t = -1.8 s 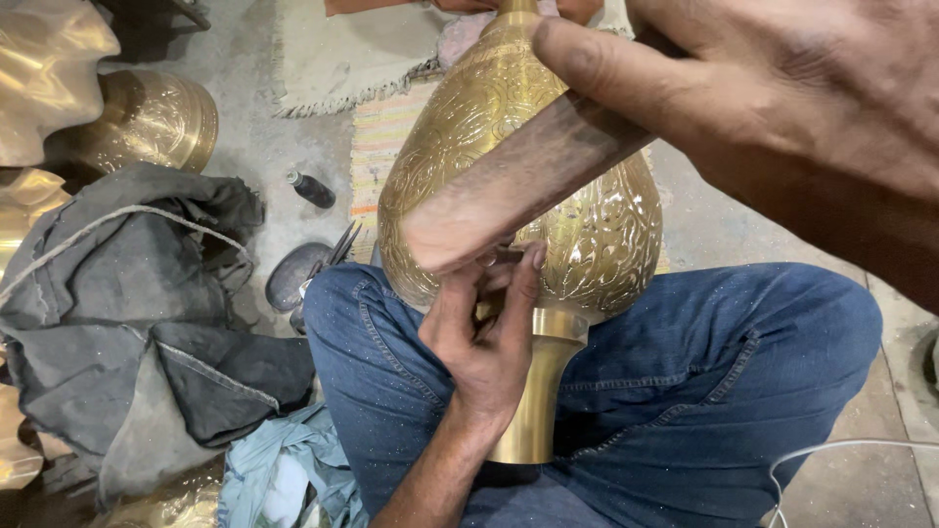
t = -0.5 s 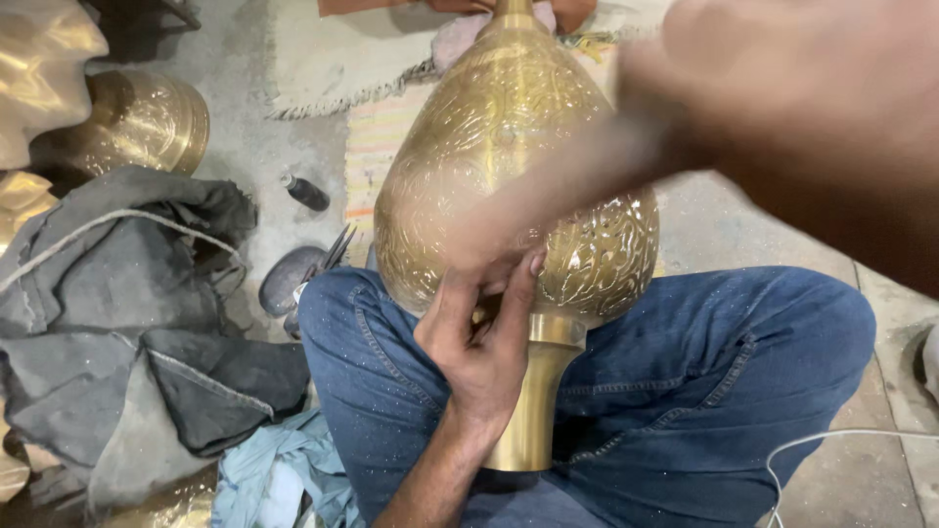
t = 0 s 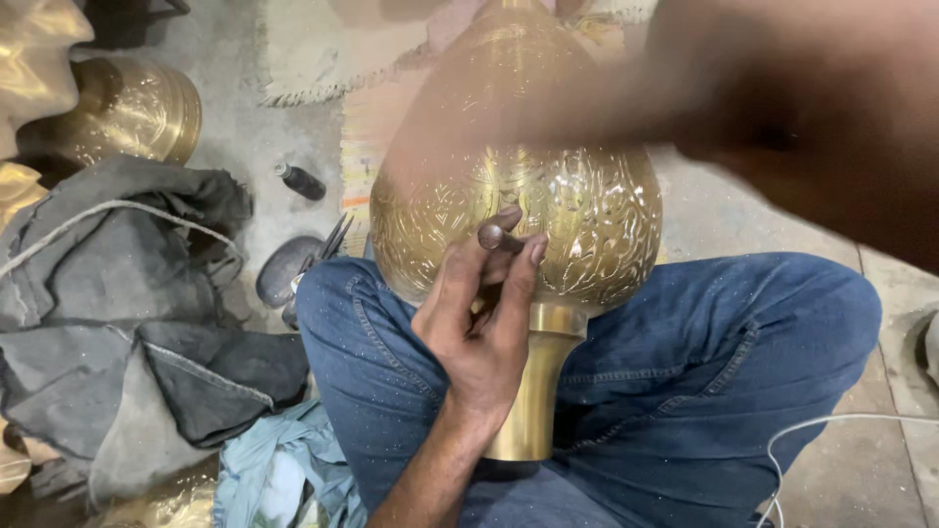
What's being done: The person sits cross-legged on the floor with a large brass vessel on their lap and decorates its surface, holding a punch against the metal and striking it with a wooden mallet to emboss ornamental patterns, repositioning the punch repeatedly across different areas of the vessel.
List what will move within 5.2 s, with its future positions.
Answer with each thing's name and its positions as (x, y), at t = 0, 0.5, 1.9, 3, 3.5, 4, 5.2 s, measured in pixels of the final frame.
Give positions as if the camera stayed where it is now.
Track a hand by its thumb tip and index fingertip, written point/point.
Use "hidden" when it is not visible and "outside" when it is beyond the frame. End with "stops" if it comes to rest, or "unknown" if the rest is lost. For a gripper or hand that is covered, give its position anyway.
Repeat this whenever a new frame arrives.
wooden mallet: (602, 106) (598, 46) (606, 100) (583, 109) (576, 144) (592, 156) (624, 154)
right hand: (677, 138)/(665, 103) (659, 130)/(659, 94) (652, 127)/(657, 46) (664, 106)/(663, 41) (627, 109)/(641, 70) (648, 116)/(653, 71) (691, 97)/(687, 72)

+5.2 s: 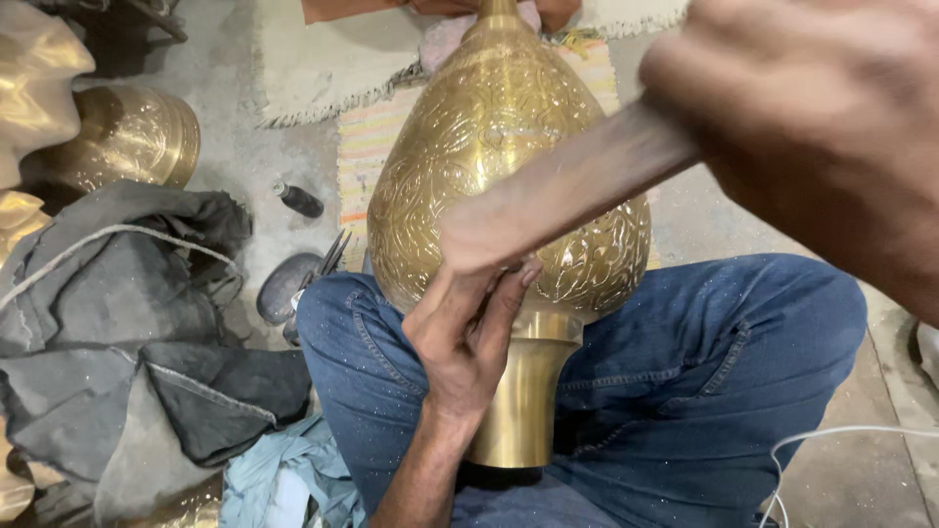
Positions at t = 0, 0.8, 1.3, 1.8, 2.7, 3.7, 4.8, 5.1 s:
wooden mallet: (609, 164) (602, 169) (605, 197) (639, 144) (617, 188) (699, 170) (571, 136) (567, 79)
metal punch: hidden hidden hidden hidden hidden (338, 240) (456, 230) (486, 228)
left hand: (523, 269)/(508, 238) (526, 271)/(511, 236) (524, 273)/(516, 242) (529, 271)/(513, 243) (525, 276)/(526, 252) (356, 238)/(326, 201) (520, 247)/(495, 225) (515, 249)/(477, 218)
right hand: (669, 109)/(664, 86) (631, 133)/(646, 104) (667, 134)/(681, 127) (664, 129)/(687, 113) (656, 166)/(676, 127) (705, 171)/(723, 145) (607, 102)/(599, 51) (620, 114)/(618, 50)

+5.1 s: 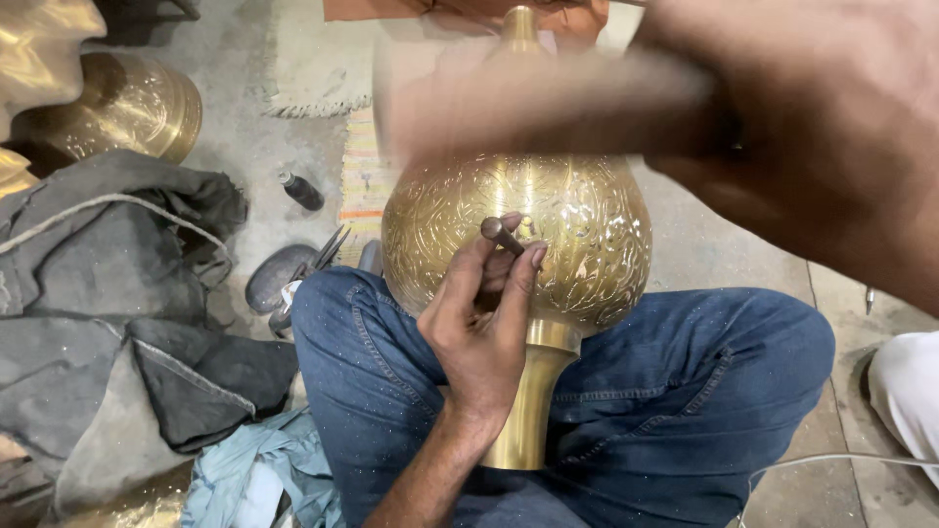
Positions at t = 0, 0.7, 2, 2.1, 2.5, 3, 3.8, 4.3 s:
wooden mallet: (602, 106) (593, 131) (598, 145) (602, 162) (584, 163) (595, 157) (586, 124) (585, 129)
left hand: (527, 259)/(495, 225) (529, 258)/(507, 224) (529, 258)/(507, 228) (531, 260)/(508, 232) (525, 263)/(508, 246) (528, 261)/(506, 238) (529, 264)/(503, 229) (527, 263)/(506, 238)
right hand: (646, 144)/(652, 85) (631, 137)/(635, 80) (661, 136)/(666, 115) (647, 130)/(657, 108) (639, 167)/(645, 100) (659, 131)/(659, 93) (632, 134)/(647, 117) (644, 151)/(654, 116)

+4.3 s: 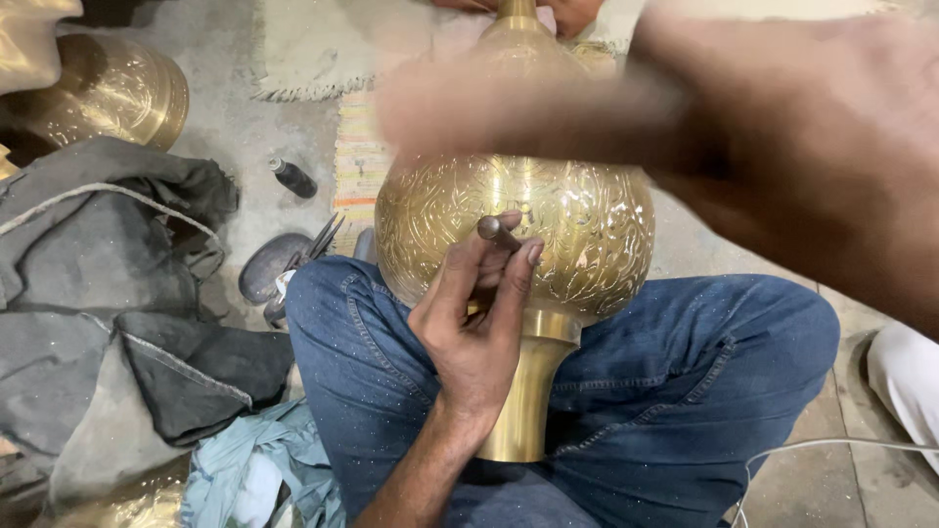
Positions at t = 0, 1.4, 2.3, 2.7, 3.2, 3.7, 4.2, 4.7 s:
wooden mallet: (587, 111) (579, 131) (580, 100) (571, 181) (572, 158) (600, 185) (573, 181) (571, 139)
right hand: (649, 135)/(660, 97) (639, 162)/(660, 111) (640, 128)/(645, 108) (641, 170)/(651, 124) (631, 167)/(648, 104) (650, 142)/(662, 109) (632, 149)/(646, 101) (635, 169)/(642, 107)

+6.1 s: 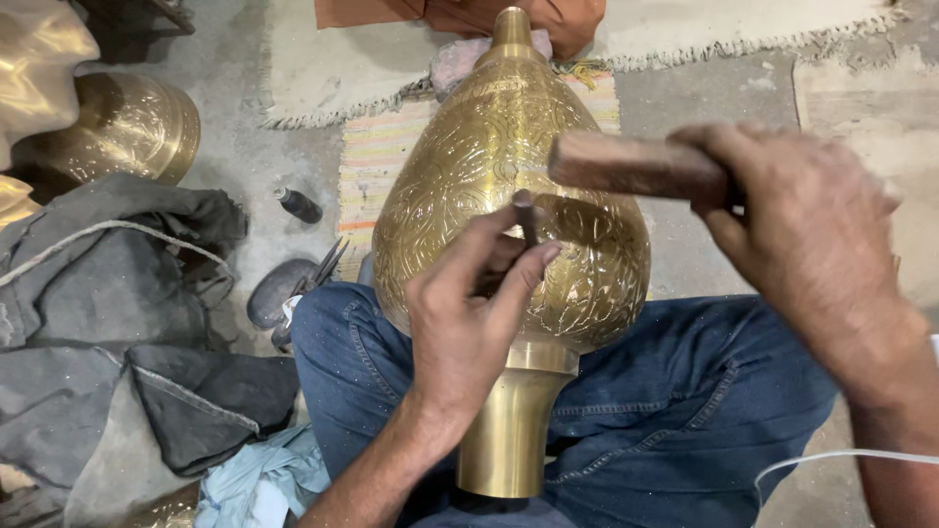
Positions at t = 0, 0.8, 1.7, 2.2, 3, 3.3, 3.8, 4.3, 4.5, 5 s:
wooden mallet: (682, 172) (653, 101) (657, 134) (684, 52) (658, 150) (654, 131) (678, 82) (693, 67) (656, 158) (658, 157)
metal punch: (527, 220) (534, 215) (534, 216) (536, 214) (540, 228) (544, 219) (543, 217) (539, 213) (543, 231) (543, 233)
right hand: (702, 200)/(697, 145) (691, 139)/(715, 93) (698, 149)/(695, 88) (697, 140)/(703, 107) (700, 158)/(710, 101) (699, 163)/(709, 106) (696, 156)/(722, 115) (674, 155)/(686, 79) (700, 155)/(704, 112) (706, 162)/(713, 114)

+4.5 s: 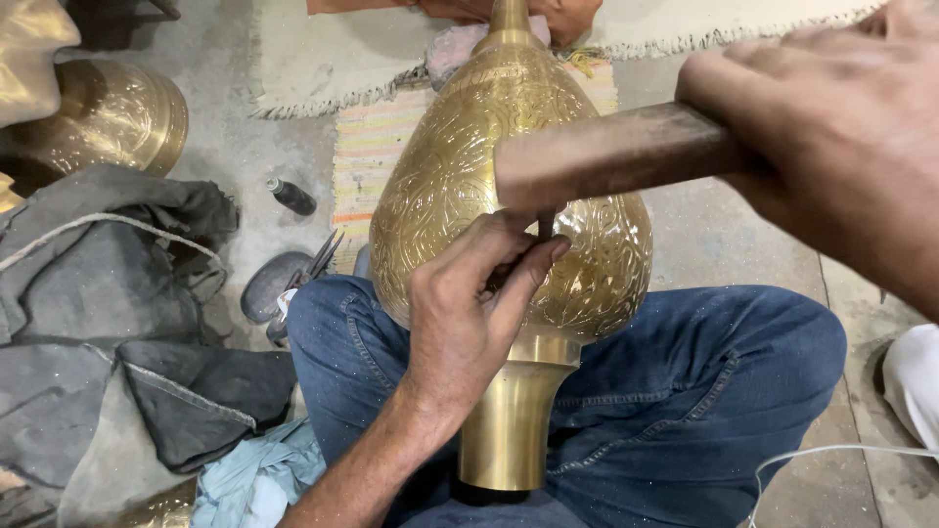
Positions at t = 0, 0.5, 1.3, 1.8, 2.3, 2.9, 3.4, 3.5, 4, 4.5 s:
wooden mallet: (660, 147) (663, 146) (740, 60) (691, 94) (766, 93) (714, 116) (795, 113) (766, 134) (839, 164) (697, 187)
metal punch: (546, 221) (546, 223) (547, 206) (548, 210) (553, 214) (560, 211) (565, 211) (568, 212) (568, 209) (567, 219)
left hand: (557, 250)/(540, 225) (556, 250)/(543, 222) (558, 249)/(547, 206) (556, 253)/(541, 231) (557, 259)/(549, 217) (557, 257)/(553, 211) (560, 261)/(560, 206) stops
right hand: (705, 144)/(711, 99) (711, 151)/(720, 101) (706, 147)/(713, 96) (699, 162)/(708, 114) (691, 155)/(719, 136) (722, 154)/(756, 142) (716, 165)/(741, 148) (718, 200)/(739, 164) (759, 116)/(763, 152) (724, 201)/(741, 170)

